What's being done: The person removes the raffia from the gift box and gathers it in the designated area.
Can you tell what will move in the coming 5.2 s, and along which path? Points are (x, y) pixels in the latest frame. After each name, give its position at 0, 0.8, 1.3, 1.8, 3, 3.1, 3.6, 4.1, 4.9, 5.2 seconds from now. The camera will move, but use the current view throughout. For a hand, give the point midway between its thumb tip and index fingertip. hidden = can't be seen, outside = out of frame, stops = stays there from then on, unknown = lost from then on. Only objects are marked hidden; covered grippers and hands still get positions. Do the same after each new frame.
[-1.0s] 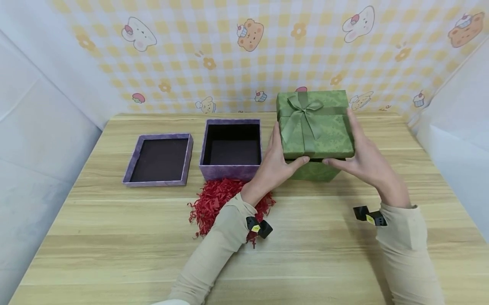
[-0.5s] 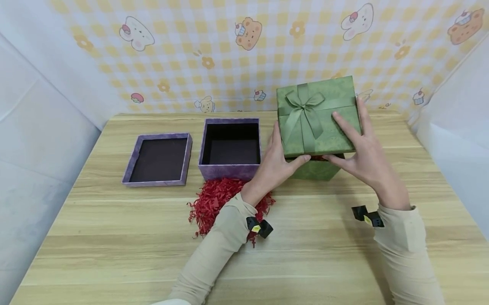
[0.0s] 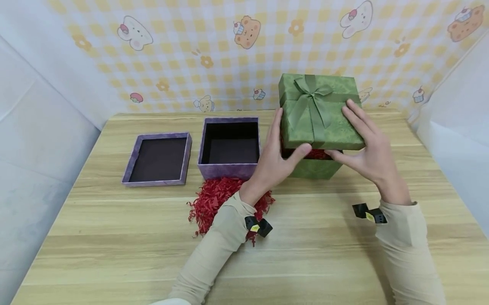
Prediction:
green gift box lid with ribbon bow: (320, 111) (335, 103) (351, 98) (332, 110) (319, 111) (318, 110) (317, 113) (345, 105) (392, 111) (389, 121)
left hand: (292, 123) (300, 127) (300, 134) (300, 142) (293, 132) (293, 131) (293, 131) (298, 131) (299, 147) (294, 142)
right hand: (335, 130) (348, 125) (356, 126) (348, 131) (358, 125) (346, 133) (339, 140) (372, 131) (417, 129) (419, 136)

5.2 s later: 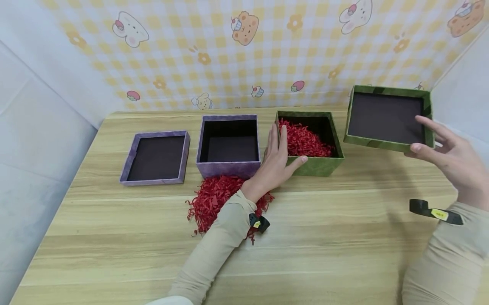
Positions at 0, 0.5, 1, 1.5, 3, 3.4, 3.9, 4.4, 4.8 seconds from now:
green gift box lid with ribbon bow: (388, 119) (381, 135) (368, 146) stops
bunch of red raffia: (305, 141) (305, 141) (305, 141) (305, 141) (305, 141) (305, 141) (309, 146) (306, 147) (312, 135)
left hand: (293, 140) (290, 139) (290, 140) (290, 140) (300, 135) (319, 138) (312, 146) (306, 145) (310, 125)
right hand: (418, 133) (410, 145) (394, 152) (387, 158) (328, 139) stops

